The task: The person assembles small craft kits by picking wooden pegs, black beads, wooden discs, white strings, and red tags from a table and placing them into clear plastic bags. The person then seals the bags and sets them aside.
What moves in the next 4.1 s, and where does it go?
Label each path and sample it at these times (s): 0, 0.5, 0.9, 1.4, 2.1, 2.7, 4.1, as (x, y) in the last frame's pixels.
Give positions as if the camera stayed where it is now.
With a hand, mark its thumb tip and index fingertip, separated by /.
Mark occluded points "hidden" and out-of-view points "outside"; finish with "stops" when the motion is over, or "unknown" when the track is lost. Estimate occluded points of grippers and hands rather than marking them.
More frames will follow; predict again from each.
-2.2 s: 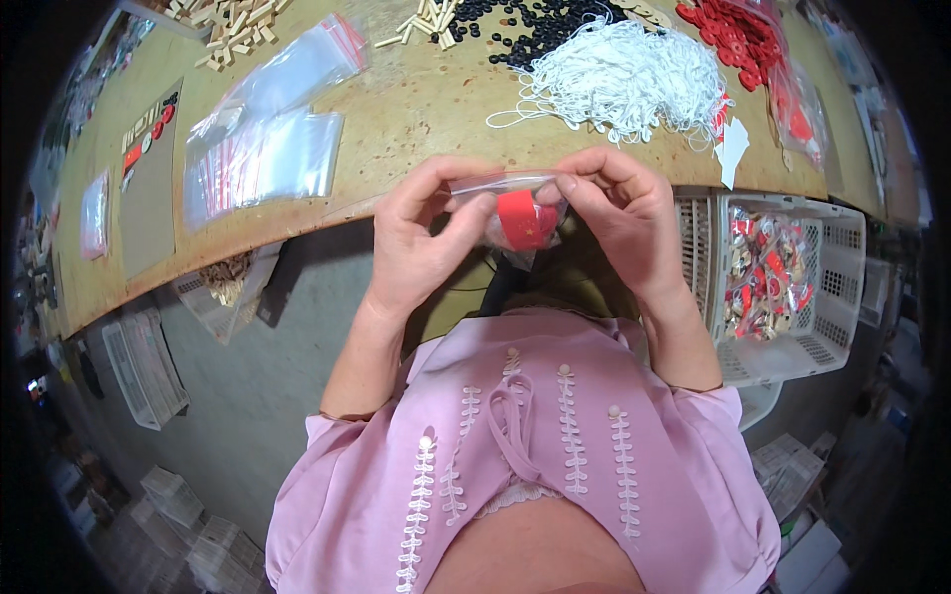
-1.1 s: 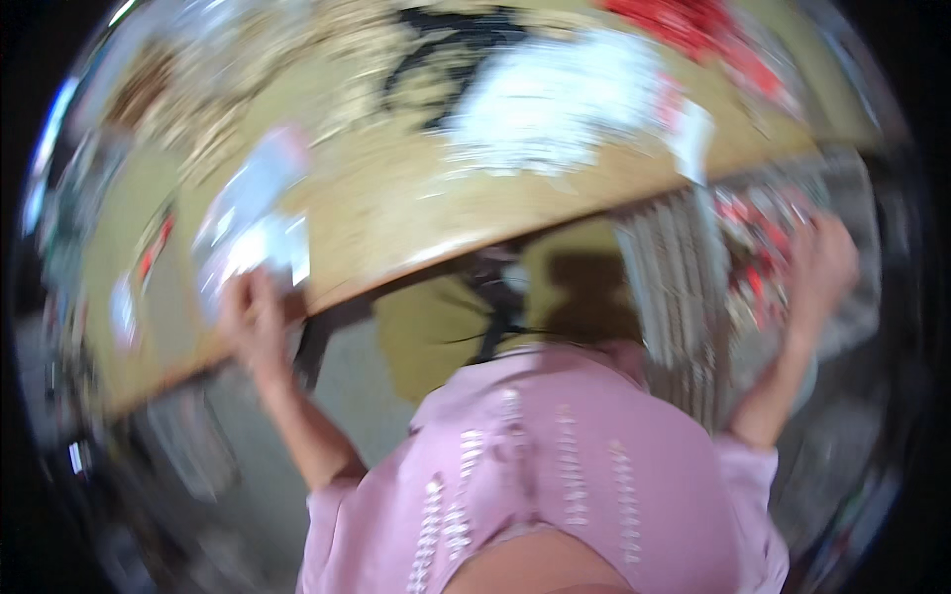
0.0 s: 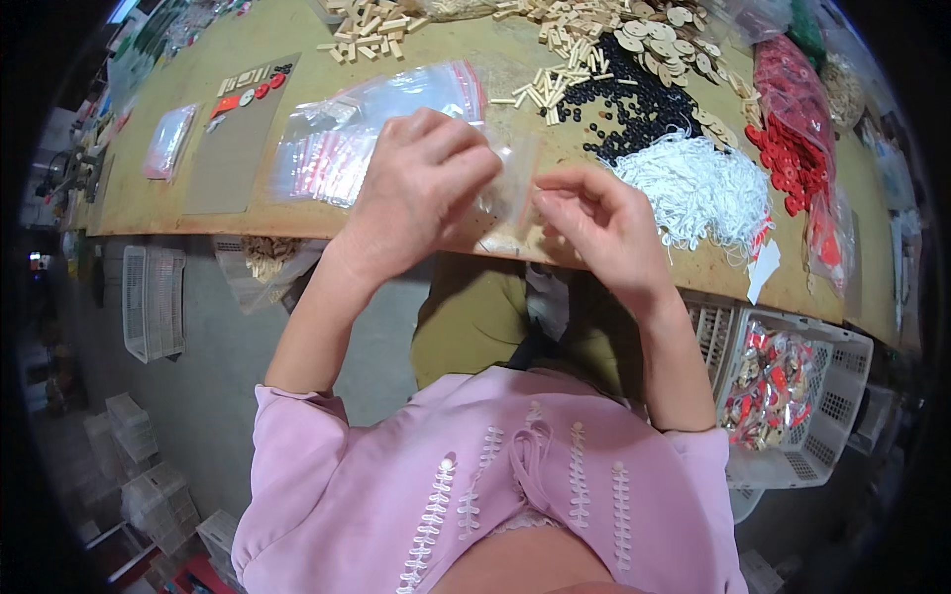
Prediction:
clear zip bag: (502, 186) (545, 228) (537, 227) (521, 223) (491, 184) (498, 137) (528, 108)
small wooden blocks: hidden hidden hidden hidden (363, 49) (501, 66) (556, 42)
left hand: (465, 182)/(478, 166) (536, 229)/(535, 213) (521, 219)/(514, 220) (495, 263)/(485, 255) (365, 63)/(368, 41) (503, 65)/(500, 57) (550, 53)/(550, 30)
right hand: (545, 207)/(540, 200) (547, 228)/(538, 234) (543, 239)/(543, 251) (548, 223)/(555, 191) (510, 150)/(500, 146) (532, 129)/(524, 123) (554, 94)/(550, 89)

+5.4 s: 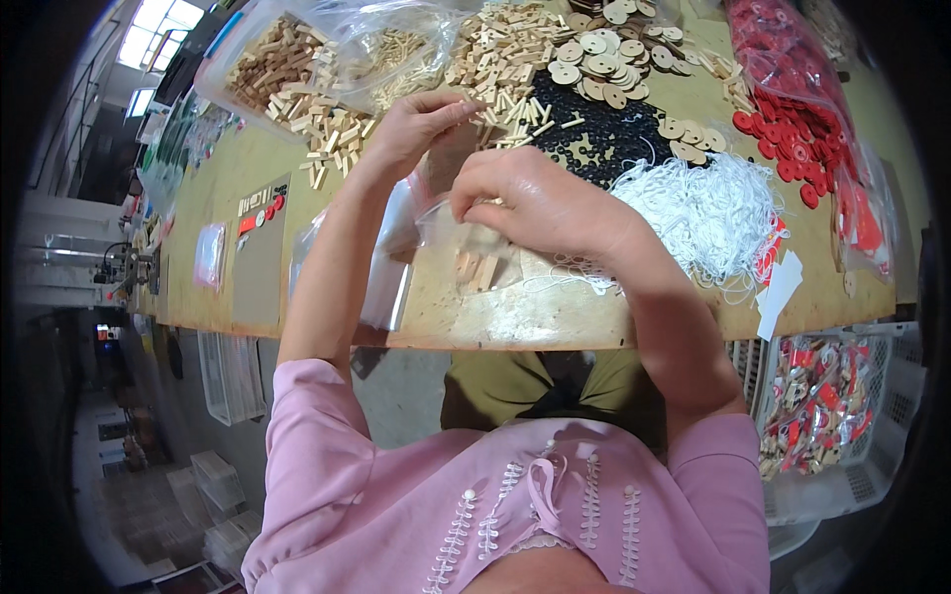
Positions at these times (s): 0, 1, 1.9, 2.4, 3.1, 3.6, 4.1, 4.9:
clear zip bag: (473, 249) (474, 210) (477, 244) (493, 210) (474, 226) (721, 305) (705, 276) (775, 101)
small wooden blocks: (477, 269) (471, 226) (480, 259) (490, 225) (466, 250) (716, 341) (707, 299) hidden
round wooden disc: hidden hidden (561, 78) (508, 58) (480, 219) (732, 303) (719, 279) (781, 116)
left hand: (472, 107)/(478, 110) (446, 118)/(456, 116) (560, 106)/(551, 97) (491, 61)/(492, 52) (395, 116)/(409, 112) (603, 90)/(614, 84) (701, 69)/(721, 66) (687, 112)/(679, 93)
right hand: (474, 212)/(466, 210) (487, 187)/(476, 182) (479, 202)/(462, 202) (490, 176)/(479, 169) (489, 184)/(478, 187) (731, 262)/(718, 262) (719, 260)/(710, 262) (805, 109)/(799, 101)

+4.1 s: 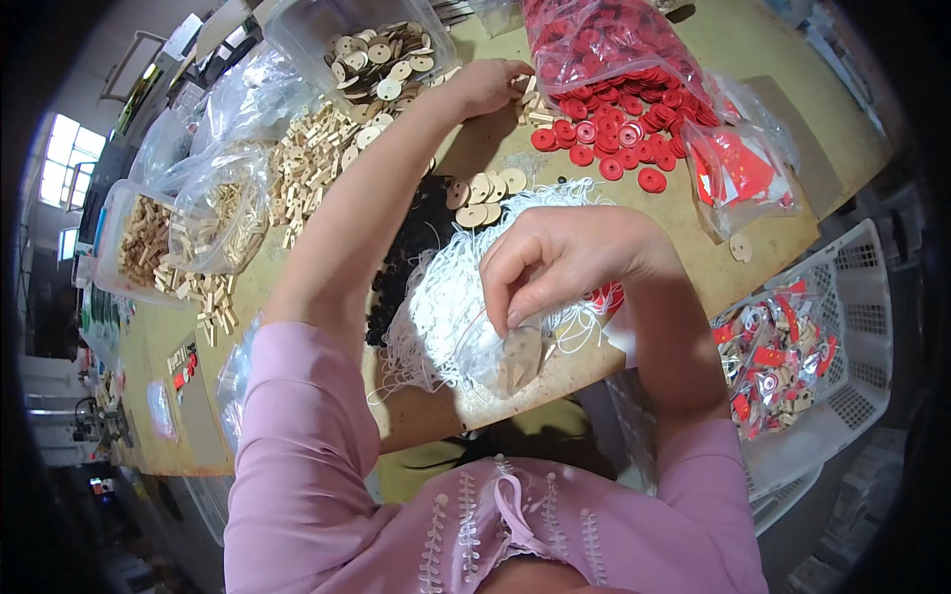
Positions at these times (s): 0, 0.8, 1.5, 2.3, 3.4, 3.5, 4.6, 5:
clear zip bag: (502, 352) (549, 106) (536, 123) (506, 166) (553, 113) (552, 113) (604, 72) (564, 92)
round wooden disc: (522, 347) (562, 120) hidden hidden hidden hidden hidden hidden
red plastic wheel: hidden hidden hidden hidden (557, 168) (557, 168) (560, 162) (505, 113)
left hand: (503, 93)/(527, 77) (490, 153)/(479, 135) (488, 139)/(473, 122) (471, 142)/(509, 104) (480, 128)/(455, 120) (480, 129)/(457, 120) (545, 149)/(546, 139) (506, 124)/(505, 114)
right hand: (514, 329)/(505, 335) (590, 94)/(580, 87) (571, 98)/(564, 90) (525, 157)/(519, 148) (584, 90)/(580, 82) (578, 95)/(576, 86) (643, 73)/(637, 63) (589, 84)/(584, 73)

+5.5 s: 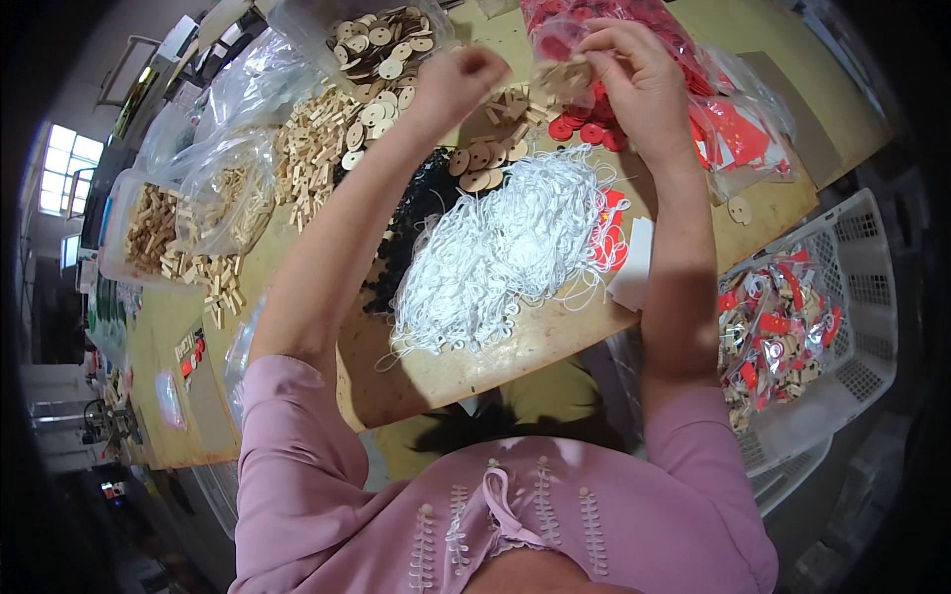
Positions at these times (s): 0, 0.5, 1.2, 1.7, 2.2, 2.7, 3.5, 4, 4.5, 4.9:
clear zip bag: (562, 65) (571, 77) (509, 132) (392, 179) (387, 180) (330, 178) (384, 313) (374, 307) (364, 313) (359, 306)
red plastic wheel: (560, 129) (535, 105) (468, 137) (388, 184) (374, 182) (299, 203) (363, 322) (353, 318) hidden hidden
red flag tag with yellow stars: hidden hidden hidden hidden hidden hidden (652, 223) (360, 220) (382, 280) (362, 308)
left hand: (508, 70)/(507, 66) (526, 108)/(525, 99) (475, 95)/(469, 91) (341, 172)/(348, 179) (359, 166)/(364, 165) (284, 178)/(290, 154) (364, 299)/(364, 287) (353, 294)/(352, 277) (346, 287)/(345, 271) (338, 282)/(336, 270)
right hand: (594, 54)/(588, 47) (591, 58)/(587, 51) (517, 102)/(505, 98) (588, 30)/(581, 19) (595, 26)/(580, 12) (646, 298)/(661, 268) (704, 224)/(693, 200) (368, 171)/(351, 166) (372, 245)/(372, 247) (372, 280)/(381, 269)

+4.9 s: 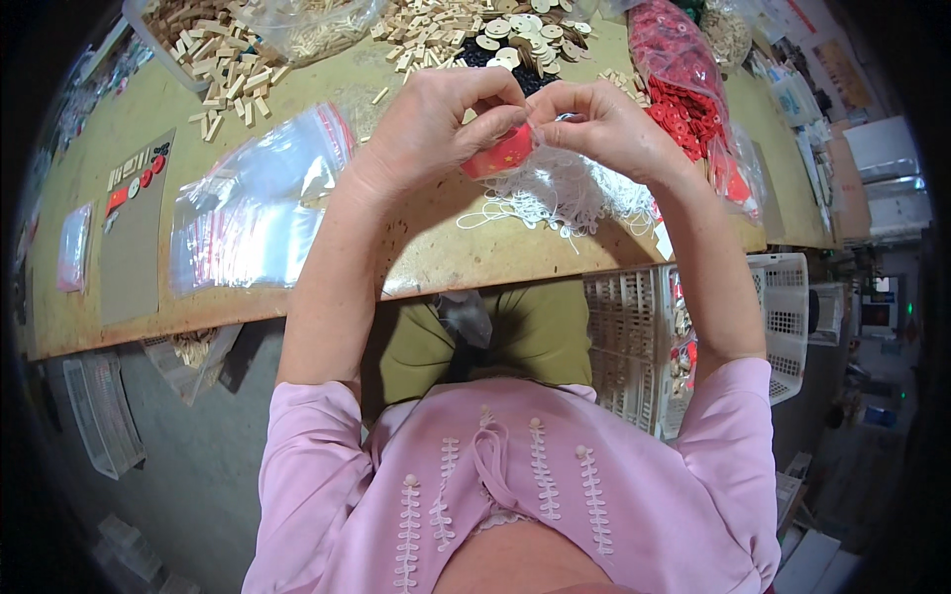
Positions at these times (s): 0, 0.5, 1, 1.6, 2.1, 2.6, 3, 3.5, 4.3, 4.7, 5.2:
clear zip bag: (498, 148) (520, 160) (608, 290) (520, 255) (521, 257) (514, 246) (535, 258) (511, 263) (509, 245) (500, 254) (499, 267)
red flag tag with yellow stars: (501, 151) (527, 168) (611, 300) (533, 256) (531, 259) (522, 243) hidden hidden (508, 252) (499, 267) (510, 284)
white string with ring: (480, 218) (480, 218) (443, 238) (404, 235) (409, 217) (503, 200) (544, 226) (501, 262) hidden hidden hidden
left hand: (516, 112)/(512, 103) (518, 93)/(524, 87) (405, 243)/(399, 237) (399, 255)/(375, 236) (394, 227)/(384, 222) (477, 210)/(458, 173) (516, 232)/(536, 220) (498, 289)/(501, 247) (491, 236)/(494, 225) (465, 223)/(472, 220) (501, 255)/(492, 246)
right hand: (532, 131)/(528, 130) (569, 151)/(565, 140) (638, 292)/(638, 281) (563, 262)/(565, 254) (561, 265)/(560, 254) (557, 258)/(556, 244) (550, 253)/(547, 242) (524, 283)/(520, 264) (536, 244)/(538, 236) (547, 224)/(539, 211) (533, 243)/(526, 243)

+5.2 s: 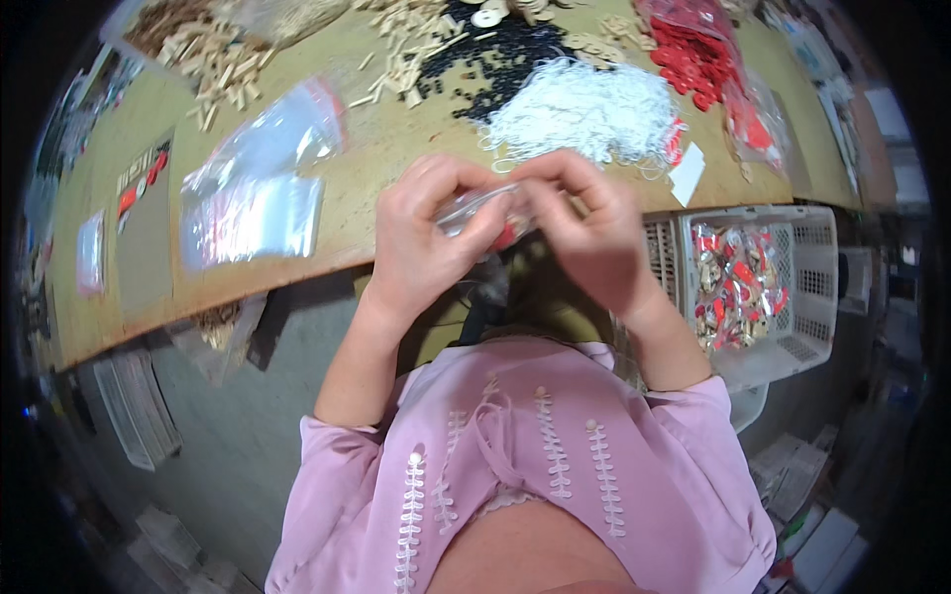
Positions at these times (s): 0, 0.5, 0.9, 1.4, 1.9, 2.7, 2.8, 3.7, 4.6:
clear zip bag: (490, 217) (581, 256) (768, 277) hidden hidden hidden hidden hidden hidden
clear zip bag: hidden hidden hidden hidden (272, 138) (272, 138) (286, 122) (431, 223) (403, 193)
red flag tag with yellow stars: (504, 233) (593, 265) hidden hidden hidden hidden hidden hidden hidden
left hand: (492, 205)/(481, 196) (492, 279)/(492, 271) (475, 250)/(465, 257) (337, 234)/(333, 244) (265, 220)/(264, 228) (315, 116)/(286, 128) (312, 117)/(289, 131) (420, 192)/(412, 184) (432, 231)/(430, 223)
right hand: (524, 188)/(517, 190) (628, 233)/(617, 229) (790, 267)/(796, 257) (551, 217)/(543, 213) (541, 208)/(533, 206) (533, 206)/(523, 203) (532, 208)/(522, 204) (455, 211)/(452, 224) (463, 169)/(465, 193)

